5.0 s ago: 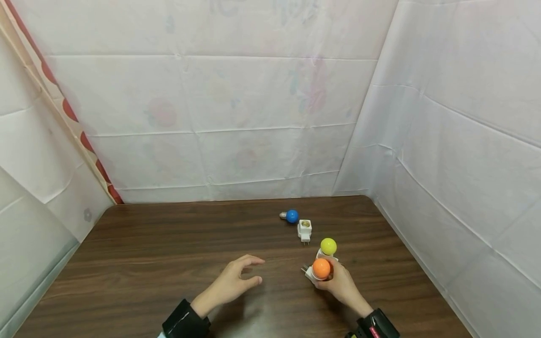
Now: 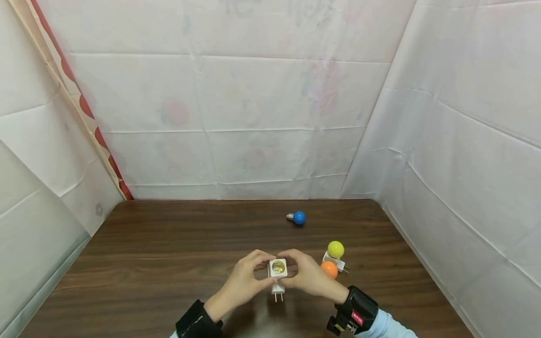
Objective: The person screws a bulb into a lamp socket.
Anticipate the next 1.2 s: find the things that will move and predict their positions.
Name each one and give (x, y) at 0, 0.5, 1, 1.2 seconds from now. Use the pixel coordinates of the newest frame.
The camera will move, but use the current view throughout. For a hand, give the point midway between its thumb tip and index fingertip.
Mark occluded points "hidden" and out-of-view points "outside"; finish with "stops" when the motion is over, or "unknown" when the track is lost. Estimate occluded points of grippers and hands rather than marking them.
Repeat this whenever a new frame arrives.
white plug-in lamp socket: (278, 275) (280, 276) (282, 276) (289, 273)
left hand: (269, 272) (271, 273) (273, 270) (273, 253)

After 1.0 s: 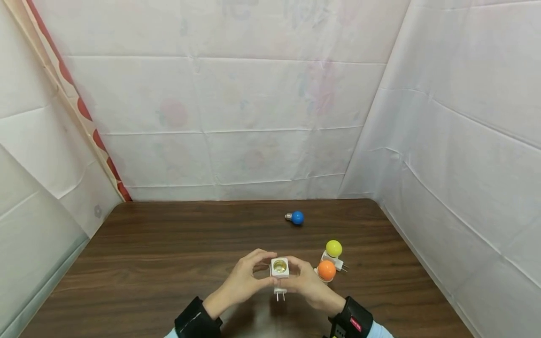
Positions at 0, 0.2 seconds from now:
left hand: (271, 269) (271, 252)

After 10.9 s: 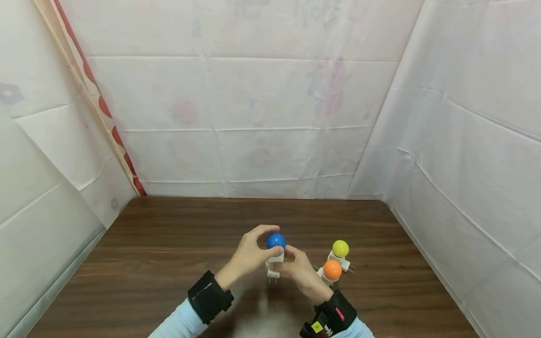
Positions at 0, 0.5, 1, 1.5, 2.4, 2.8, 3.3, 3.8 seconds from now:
left hand: (275, 240) (273, 242) (273, 244) (274, 243) (273, 248) (273, 247) (270, 249) (269, 251)

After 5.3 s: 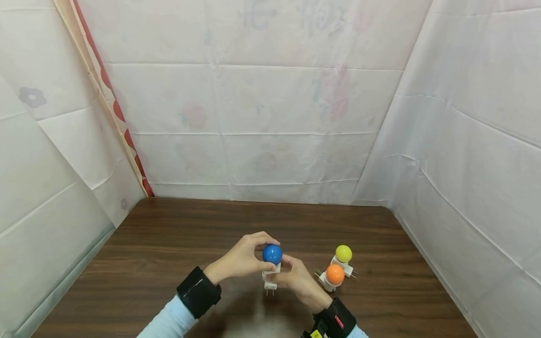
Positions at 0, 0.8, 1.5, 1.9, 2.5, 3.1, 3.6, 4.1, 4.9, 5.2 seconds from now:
white plug-in lamp socket: (270, 277) (271, 276) (271, 283) (271, 280) (271, 277) (269, 284) (270, 281) (270, 282) (268, 287) (268, 288)
left hand: (271, 258) (274, 253) (273, 263) (273, 260) (272, 255) (272, 265) (273, 261) (272, 259) (272, 268) (271, 271)
right hand: (259, 269) (261, 265) (260, 275) (259, 272) (260, 265) (257, 277) (258, 272) (259, 270) (257, 280) (256, 282)

